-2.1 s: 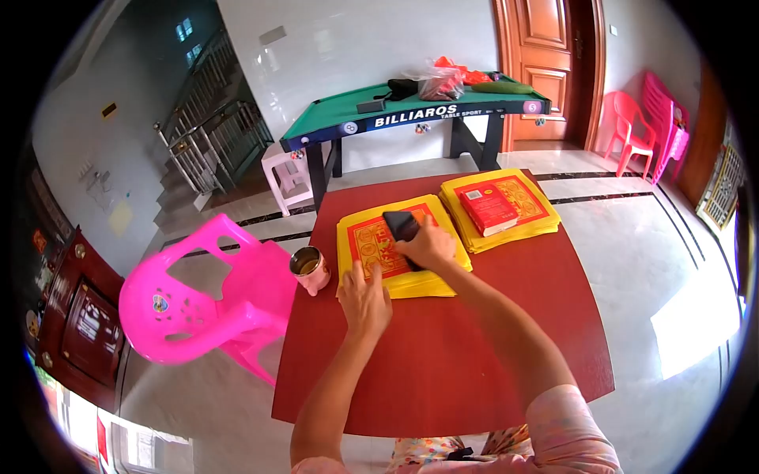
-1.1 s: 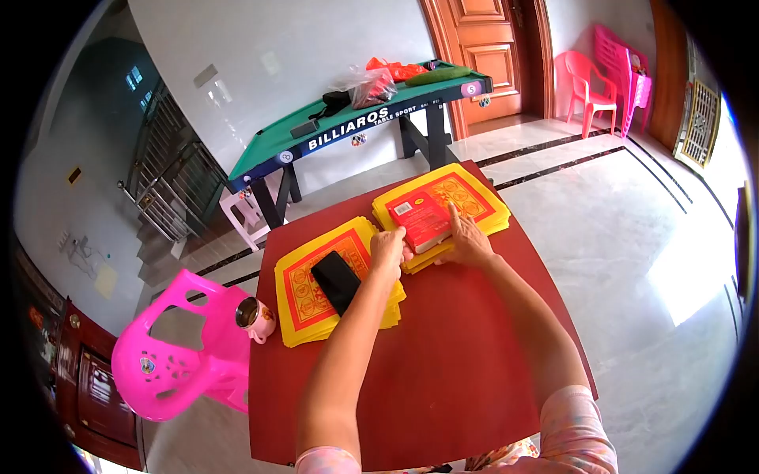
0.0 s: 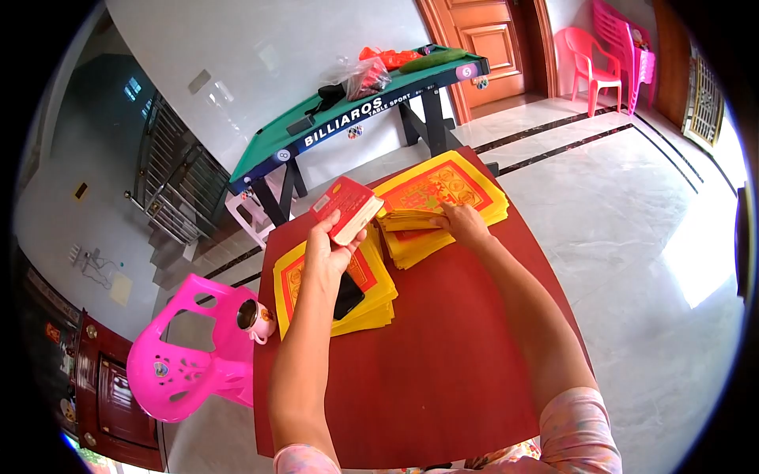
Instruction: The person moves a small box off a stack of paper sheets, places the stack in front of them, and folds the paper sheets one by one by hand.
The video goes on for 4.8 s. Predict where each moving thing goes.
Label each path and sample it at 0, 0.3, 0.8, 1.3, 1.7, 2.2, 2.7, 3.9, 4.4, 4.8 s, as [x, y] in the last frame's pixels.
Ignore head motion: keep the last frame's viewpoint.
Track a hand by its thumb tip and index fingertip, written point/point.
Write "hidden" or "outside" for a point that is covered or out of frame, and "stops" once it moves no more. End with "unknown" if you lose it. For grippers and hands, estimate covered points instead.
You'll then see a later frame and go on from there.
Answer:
small red box-like book: [347, 210] [357, 222] [361, 232] [357, 234] [357, 234] [404, 213] [420, 202] stops
bundle of yellow and red paper sheets: [436, 193] [435, 192] [435, 197] [436, 197] [436, 192] [436, 157] [485, 236] [429, 423] [433, 433] [431, 431]
left hand: [337, 208]/[341, 206] [346, 221]/[349, 219] [350, 230]/[352, 227] [344, 230]/[349, 228] [346, 233]/[350, 230] [407, 210]/[401, 207] [401, 267]/[425, 278] [374, 445]/[360, 424] [373, 453]/[357, 438] outside/[407, 470]
right hand: [430, 223]/[445, 211] [433, 223]/[446, 218] [437, 233]/[447, 220] [432, 240]/[445, 217] [437, 221]/[445, 217] [454, 196]/[455, 197] [520, 276]/[512, 254] [507, 403]/[509, 379] [507, 405]/[504, 385] [490, 404]/[479, 398]

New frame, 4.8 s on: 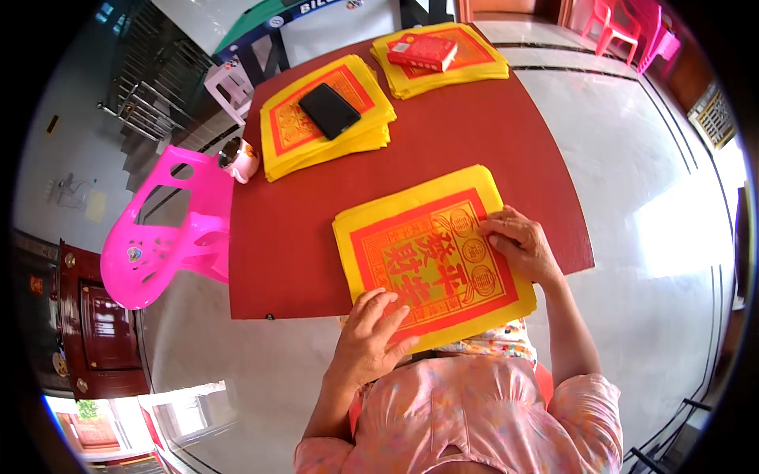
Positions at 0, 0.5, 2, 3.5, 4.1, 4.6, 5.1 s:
left hand: [414, 337]/[404, 311] [417, 359]/[426, 314] [341, 272]/[340, 276] [417, 356]/[429, 315] [398, 342]/[405, 312] [355, 291]/[349, 294] [333, 261]/[329, 272]
right hand: [493, 237]/[483, 227] [493, 235]/[484, 229] [536, 212]/[495, 221] [501, 221]/[488, 213] [500, 222]/[488, 213] [539, 205]/[490, 214] [532, 211]/[494, 215]

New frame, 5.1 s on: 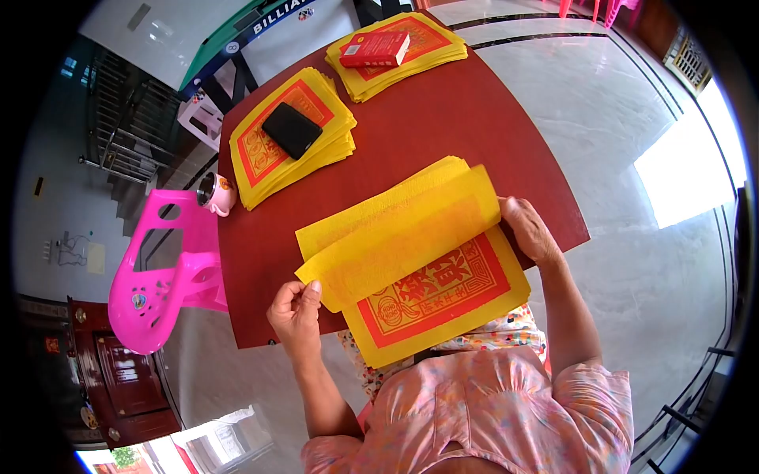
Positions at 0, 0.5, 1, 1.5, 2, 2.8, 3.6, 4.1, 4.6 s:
left hand: [314, 282]/[313, 292] [339, 314]/[330, 304] [414, 357]/[415, 318] [414, 354]/[419, 316] [411, 355]/[414, 317] [410, 355]/[409, 317] [410, 364]/[411, 318] [405, 354]/[413, 316] [395, 346]/[393, 334]
right hand: [508, 195]/[470, 205] [472, 215]/[468, 186] [477, 212]/[464, 202] stops

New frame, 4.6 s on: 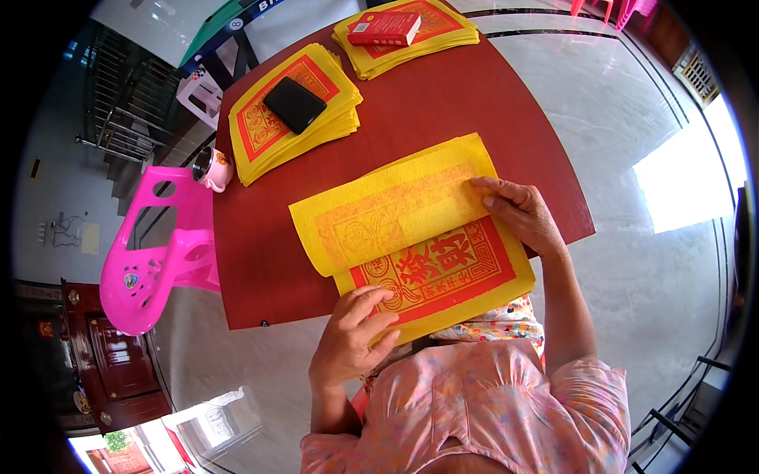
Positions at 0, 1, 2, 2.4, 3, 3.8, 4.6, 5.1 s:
left hand: [395, 331]/[393, 318] [361, 313]/[350, 311] [363, 303]/[355, 294] [414, 344]/[417, 302] [411, 342]/[418, 301] [383, 332]/[384, 304] [325, 280]/[322, 279] [337, 304]/[323, 296]
right hand: [487, 196]/[472, 185] [518, 171]/[475, 184] [486, 193]/[484, 156] [485, 196]/[469, 183] [486, 196]/[470, 183] [486, 195]/[470, 183] [502, 186]/[479, 190] [484, 193]/[482, 159]

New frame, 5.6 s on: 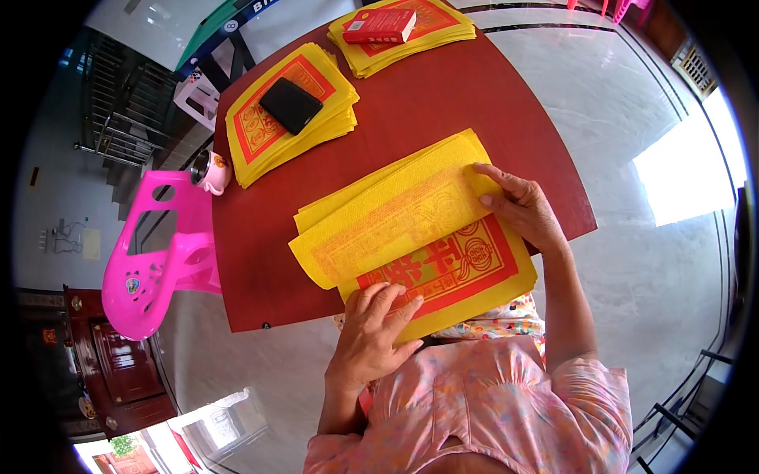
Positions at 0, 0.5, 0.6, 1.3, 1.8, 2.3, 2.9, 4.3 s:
bundle of yellow and red paper sheets: [419, 238] [420, 239] [418, 239] [422, 241] [430, 240] [422, 237] [411, 251] [415, 237]
left hand: [418, 343]/[420, 299] [415, 342]/[419, 300] [414, 342]/[419, 299] [393, 337]/[399, 303] [344, 318]/[342, 306] [315, 281]/[312, 275] [298, 277]/[274, 260] [403, 336]/[399, 307]
right hand: [483, 197]/[472, 170] [483, 196]/[471, 172] [483, 197]/[471, 172] [485, 198]/[473, 175] [485, 201]/[469, 190] [527, 167]/[481, 187] [481, 197]/[475, 169] [482, 199]/[470, 184]

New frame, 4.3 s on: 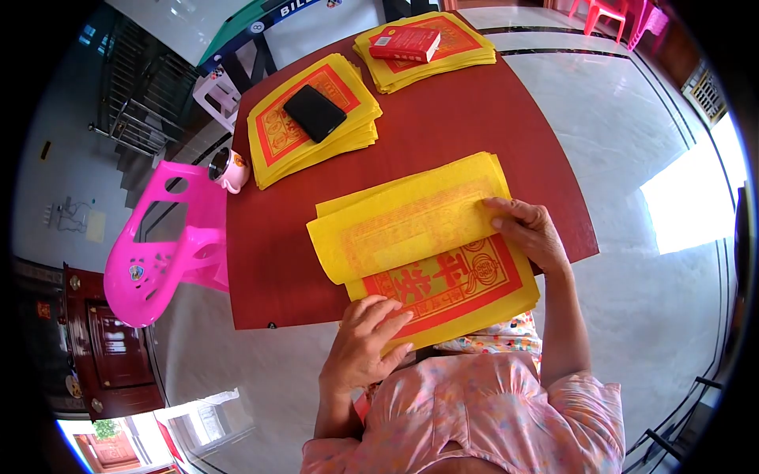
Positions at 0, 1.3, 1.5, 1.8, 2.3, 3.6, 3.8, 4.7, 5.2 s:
left hand: [408, 345]/[408, 317] [328, 273]/[321, 274] [318, 253]/[312, 255] [306, 267]/[299, 260] [351, 320]/[353, 309] [357, 309]/[354, 301] [352, 294]/[347, 292] [320, 256]/[303, 242] [387, 312]/[385, 302]
right hand: [494, 220]/[483, 204] [532, 191]/[490, 204] [503, 218]/[486, 209] [491, 217]/[486, 188] [493, 218]/[481, 206] [498, 215]/[486, 205] [504, 215]/[488, 207] [490, 220]/[487, 214] [492, 212]/[486, 191]

